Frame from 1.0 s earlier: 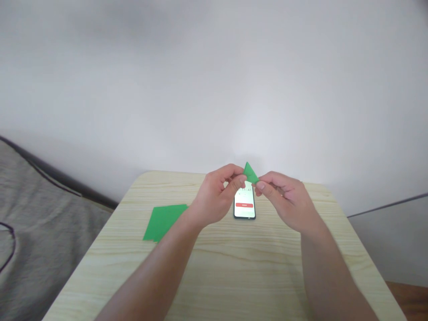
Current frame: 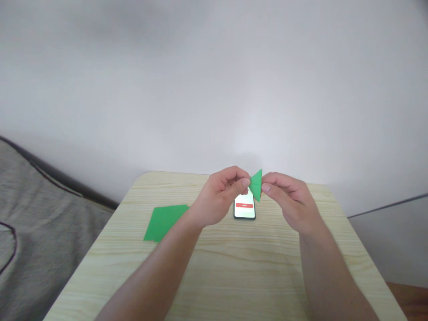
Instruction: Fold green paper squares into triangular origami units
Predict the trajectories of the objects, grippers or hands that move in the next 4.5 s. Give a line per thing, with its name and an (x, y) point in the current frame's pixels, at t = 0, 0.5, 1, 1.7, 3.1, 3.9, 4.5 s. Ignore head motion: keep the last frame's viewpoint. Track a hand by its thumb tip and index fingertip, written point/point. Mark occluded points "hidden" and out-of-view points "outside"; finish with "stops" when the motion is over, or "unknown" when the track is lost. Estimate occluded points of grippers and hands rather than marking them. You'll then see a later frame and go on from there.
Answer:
left hand: (252, 181)/(250, 187) (252, 181)/(250, 188) (258, 193)/(258, 177) (256, 183)/(257, 177) (250, 188)/(256, 189) (252, 188)/(258, 191) (251, 186)/(258, 185)
right hand: (262, 185)/(257, 193) (261, 185)/(256, 191) (261, 183)/(262, 191) (254, 185)/(253, 200) (258, 190)/(257, 187) (261, 190)/(260, 187) (262, 186)/(259, 181)

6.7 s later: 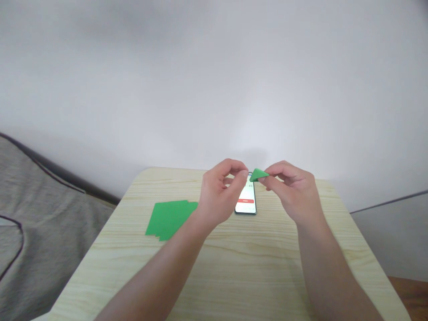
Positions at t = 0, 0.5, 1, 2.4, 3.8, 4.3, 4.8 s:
left hand: (247, 173)/(249, 173) (257, 180)/(255, 178) (263, 184)/(262, 167) (260, 182)/(259, 178) (257, 181)/(252, 174) (258, 182)/(255, 180) (258, 183)/(252, 186)
right hand: (261, 177)/(264, 178) (263, 175)/(265, 176) (264, 176)/(261, 178) (261, 181)/(258, 186) (259, 183)/(263, 175) (258, 182)/(263, 179) (260, 182)/(265, 182)

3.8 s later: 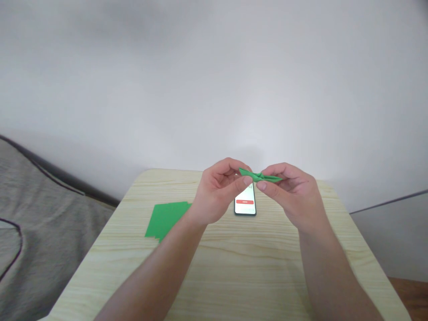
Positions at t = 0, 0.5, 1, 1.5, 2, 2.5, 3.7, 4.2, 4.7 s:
folded green origami paper: (259, 177) (259, 178) (260, 178) (263, 182) (262, 187) (261, 185) (262, 184) (258, 182) (257, 182)
left hand: (256, 182)/(252, 175) (257, 183)/(255, 181) (258, 184)/(251, 187) (257, 186)/(251, 196) (263, 189)/(250, 204) (258, 185)/(247, 201) (260, 187)/(255, 200) (250, 179)/(243, 196) (255, 187)/(251, 192)
right hand: (259, 184)/(263, 176) (257, 183)/(263, 180) (259, 183)/(265, 183) (265, 186)/(269, 187) (263, 191)/(268, 192) (263, 191)/(268, 198) (257, 189)/(260, 195) (270, 182)/(266, 197) (271, 179)/(267, 193)

